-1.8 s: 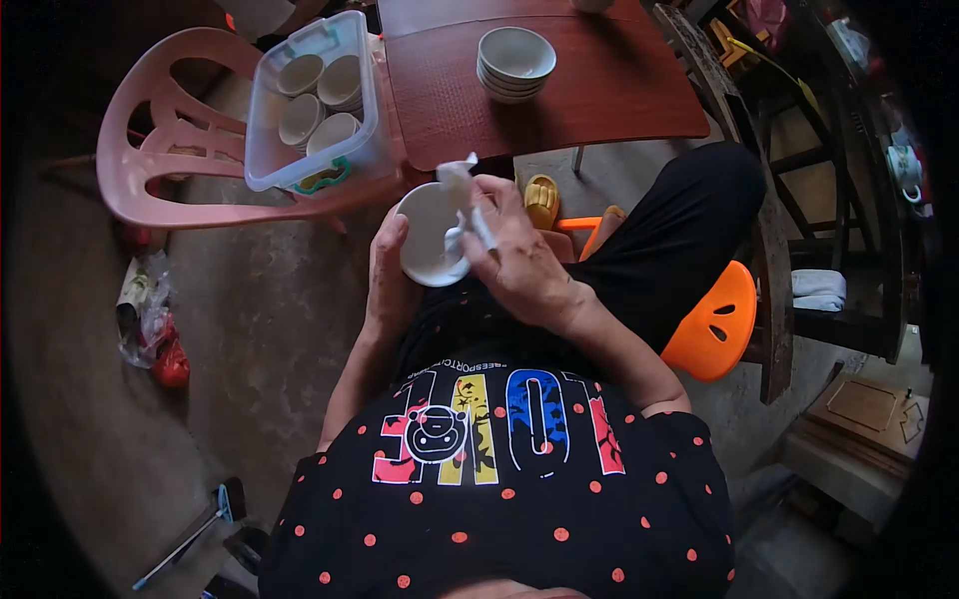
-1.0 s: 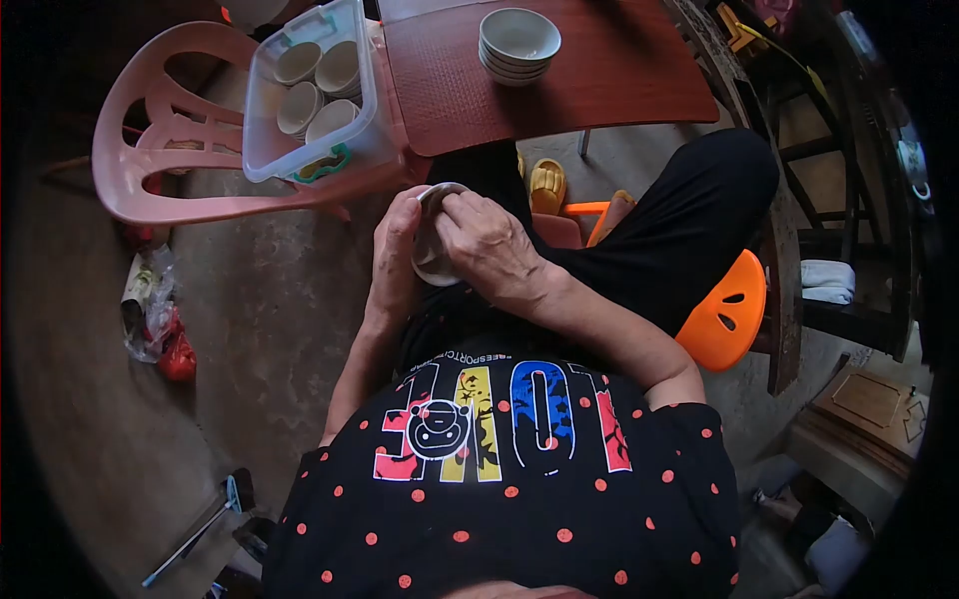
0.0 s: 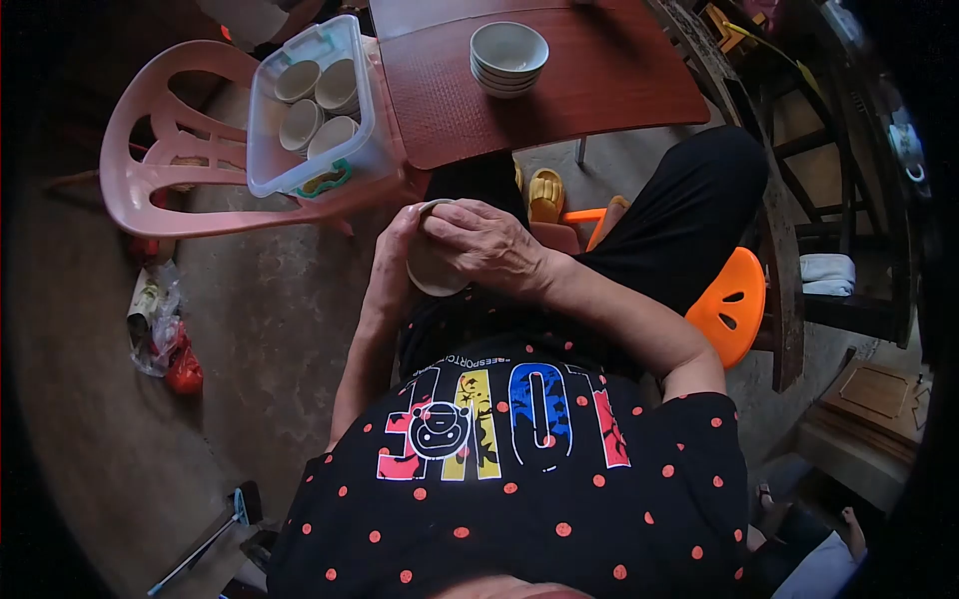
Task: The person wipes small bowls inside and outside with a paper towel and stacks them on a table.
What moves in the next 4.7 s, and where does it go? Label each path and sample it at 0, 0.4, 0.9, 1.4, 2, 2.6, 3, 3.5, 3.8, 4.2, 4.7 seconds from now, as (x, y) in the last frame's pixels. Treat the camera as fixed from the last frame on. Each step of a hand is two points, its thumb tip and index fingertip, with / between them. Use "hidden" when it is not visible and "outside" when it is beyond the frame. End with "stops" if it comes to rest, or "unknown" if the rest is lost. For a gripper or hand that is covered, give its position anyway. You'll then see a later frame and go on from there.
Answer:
small white bowl: (439, 247) (413, 221) (418, 200) (425, 231) (414, 231) (424, 224) (431, 235) (436, 239) (446, 249) (445, 248) (436, 243)
white paper towel: (429, 219) (413, 273) (424, 237) (403, 255) (427, 255) (405, 261) (430, 175) (468, 206) (458, 196) (464, 200) (464, 201)
left hand: (405, 208)/(441, 203) (389, 217)/(397, 190) (406, 227)/(389, 171) (377, 212)/(417, 195) (387, 228)/(399, 192) (380, 241)/(402, 216) (364, 223)/(418, 196) (401, 235)/(421, 196) (431, 243)/(443, 206) (444, 241)/(440, 204) (431, 244)/(427, 198)
right hand: (448, 256)/(436, 240) (419, 286)/(396, 254) (423, 262)/(400, 231) (424, 267)/(407, 254) (449, 268)/(425, 254) (420, 281)/(403, 254) (446, 206)/(428, 175) (473, 220)/(467, 204) (453, 216)/(455, 200) (461, 216)/(472, 203) (448, 221)/(467, 209)

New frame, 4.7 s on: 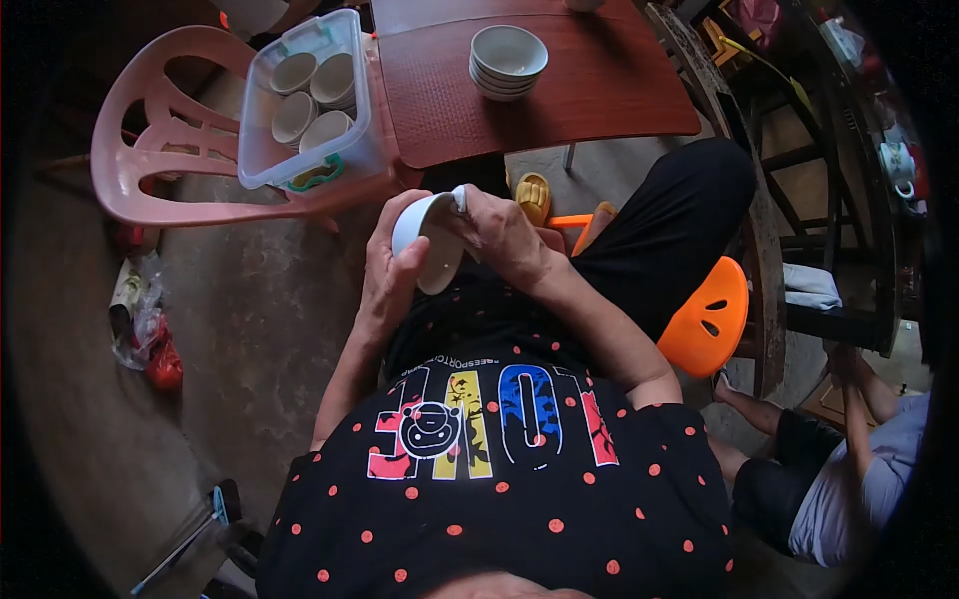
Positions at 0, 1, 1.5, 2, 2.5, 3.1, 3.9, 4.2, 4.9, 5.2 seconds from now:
small white bowl: (430, 241) (431, 228) (482, 214) (460, 252) (467, 239) (483, 245) (466, 255) (467, 267) (447, 207) (437, 209)
white paper towel: (458, 201) (501, 180) (526, 168) (520, 164) (446, 194) (466, 199) (448, 231) (462, 220) (481, 177) (463, 183)
left hand: (427, 241)/(422, 196) (452, 249)/(414, 190) (411, 219)/(463, 200) (371, 237)/(433, 220) (471, 273)/(477, 246) (478, 290)/(484, 267) (463, 277)/(470, 253) (435, 286)/(461, 243) (392, 207)/(422, 188) (383, 211)/(412, 190)
right hand: (441, 220)/(460, 209) (431, 215)/(416, 229) (486, 184)/(501, 156) (511, 170)/(496, 149) (456, 190)/(429, 176) (469, 188)/(447, 190) (456, 224)/(431, 209) (464, 209)/(434, 220) (477, 197)/(480, 150) (474, 198)/(468, 145)

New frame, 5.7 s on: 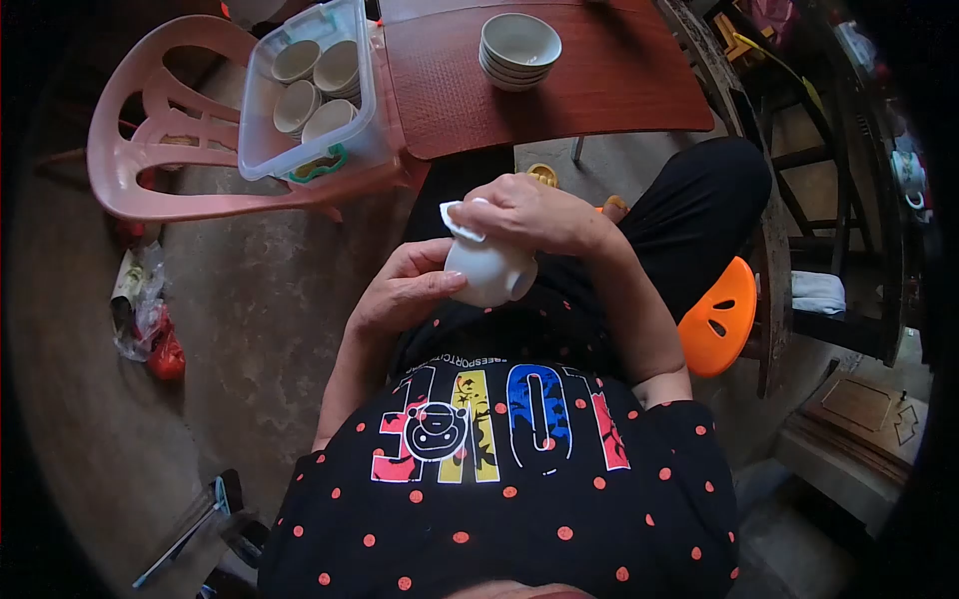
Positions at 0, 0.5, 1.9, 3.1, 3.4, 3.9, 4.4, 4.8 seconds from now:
small white bowl: (489, 268) (479, 250) (472, 202) (477, 235) (503, 274) (485, 258) (479, 258) (469, 223)
white paper towel: (462, 222) (475, 196) (511, 235) (472, 175) (456, 235) (450, 226) (450, 199) (480, 182)
left hand: (456, 279)/(486, 258) (458, 260)/(478, 246) (454, 236)/(464, 203) (431, 238)/(468, 219) (464, 266)/(490, 249) (471, 272)/(483, 264) (458, 274)/(478, 255) (446, 251)/(461, 226)
right hand: (456, 224)/(476, 231) (476, 187)/(467, 210) (510, 182)/(478, 182) (488, 175)/(465, 202) (453, 244)/(438, 223) (452, 229)/(426, 215) (471, 195)/(434, 212) (492, 184)/(454, 188)

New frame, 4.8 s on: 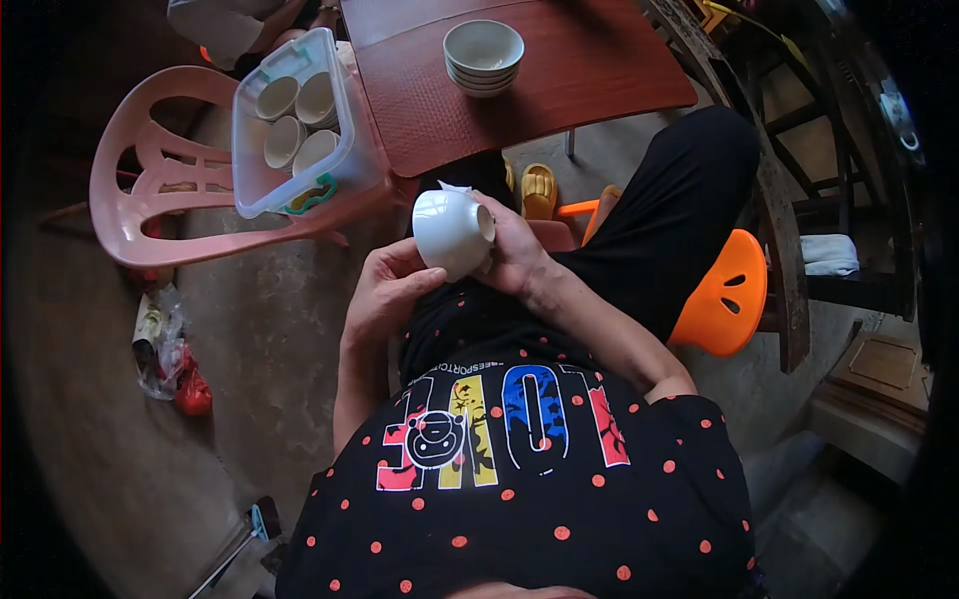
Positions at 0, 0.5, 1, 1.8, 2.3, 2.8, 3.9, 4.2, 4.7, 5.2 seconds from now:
small white bowl: (451, 234) (435, 216) (456, 196) (528, 83) (544, 97) (490, 75) (513, 38) (522, 34) (512, 24) (521, 50)
white paper towel: (462, 192) (461, 166) (437, 173) (502, 29) (521, 73) (514, 48) (543, 21) (552, 15) (552, 7) (549, 31)
left hand: (432, 264)/(445, 238) (384, 229)/(412, 203) (391, 174)/(426, 144) (538, 91)/(544, 84) (538, 102)/(546, 114) (449, 60)/(475, 73) (485, 33)/(484, 37) (490, 37)/(495, 35) (458, 22)/(475, 27) (480, 29)/(501, 37)
right hand: (473, 192)/(437, 201) (458, 193)/(448, 160) (462, 185)/(416, 137) (520, 52)/(495, 22) (532, 80)/(527, 74) (498, 28)/(495, 72) outside/(513, 34) outside/(519, 23) outside/(516, 12) (540, 3)/(512, 32)

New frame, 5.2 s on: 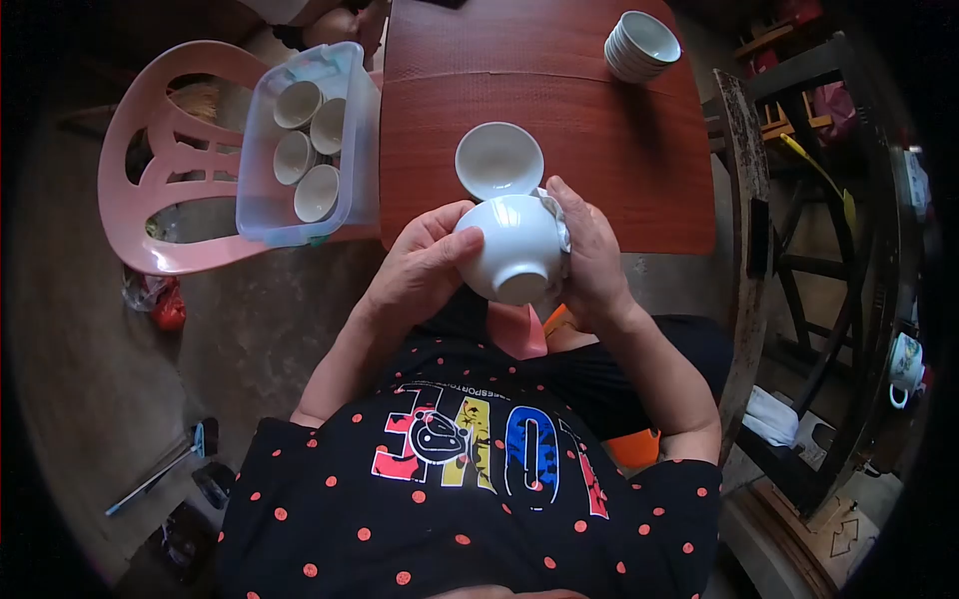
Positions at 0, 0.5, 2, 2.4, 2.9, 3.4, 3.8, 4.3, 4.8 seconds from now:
small white bowl: (509, 249) (517, 258) (504, 273) (497, 260) (511, 242) (506, 237) (518, 264) (520, 266) (522, 243)
white paper towel: (556, 222) (558, 223) (515, 218) (536, 242) (565, 234) (567, 235) (523, 219) (524, 201) (574, 237)
left hand: (469, 225)/(499, 218) (479, 249)/(517, 232) (482, 247)/(500, 254) (467, 237)/(487, 237) (460, 212)/(486, 210) (446, 208)/(479, 201) (498, 244)/(513, 239) (513, 261)/(506, 262) (469, 231)/(497, 209)
right hand: (565, 178)/(518, 204) (553, 184)/(519, 204) (526, 211)/(496, 190) (540, 202)/(508, 228) (575, 183)/(521, 210) (586, 191)/(532, 228) (528, 219)/(513, 216) (529, 207)/(521, 220) (578, 174)/(532, 209)

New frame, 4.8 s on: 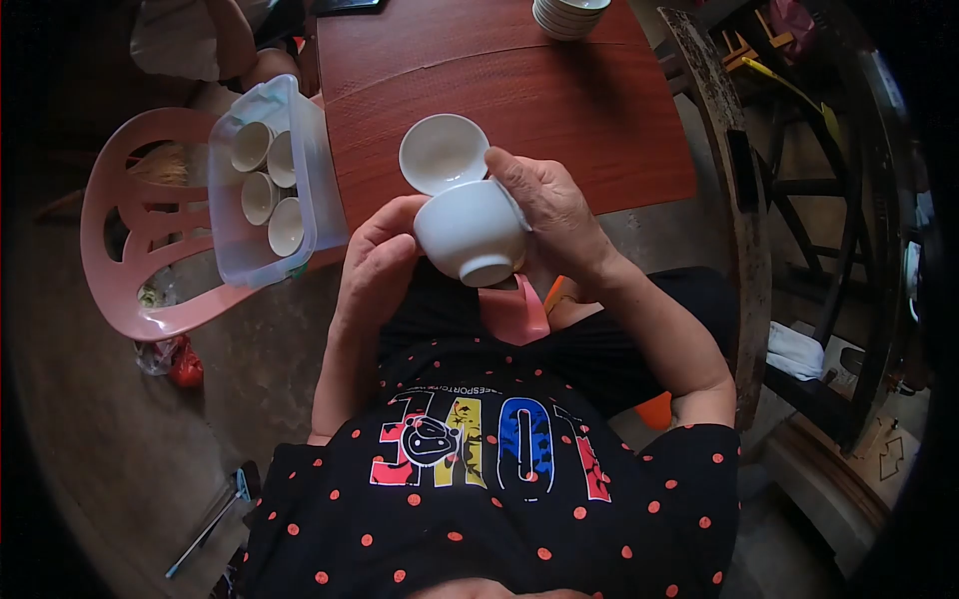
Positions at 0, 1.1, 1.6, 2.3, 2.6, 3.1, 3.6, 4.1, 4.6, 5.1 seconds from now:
small white bowl: (470, 232) (388, 181) (438, 140) (442, 149) (445, 150) (590, 62) (610, 52) stops
white paper towel: (520, 214) (546, 198) (583, 188) (529, 193) (500, 193) (623, 124) (660, 114) hidden hidden hidden
stack of white bowls: (444, 154) (444, 154) (444, 154) (444, 154) (446, 158) (585, 77) (595, 60) stops
left hand: (410, 235)/(437, 204) (326, 230)/(348, 176) (448, 190)/(458, 174) (388, 168)/(357, 137) (379, 147)/(425, 139) (549, 38)/(577, 55) (552, 61)/(540, 57) (280, 247)/(287, 231) (305, 233)/(289, 228) (250, 161)/(244, 146)
right hand: (505, 148)/(472, 195) (543, 143)/(548, 174) (590, 132)/(585, 159) (505, 145)/(497, 152) (502, 132)/(474, 166) (626, 68)/(594, 94) (642, 70)/(636, 104) (563, 202)/(584, 205) (493, 255)/(510, 230) (499, 245)/(514, 223)

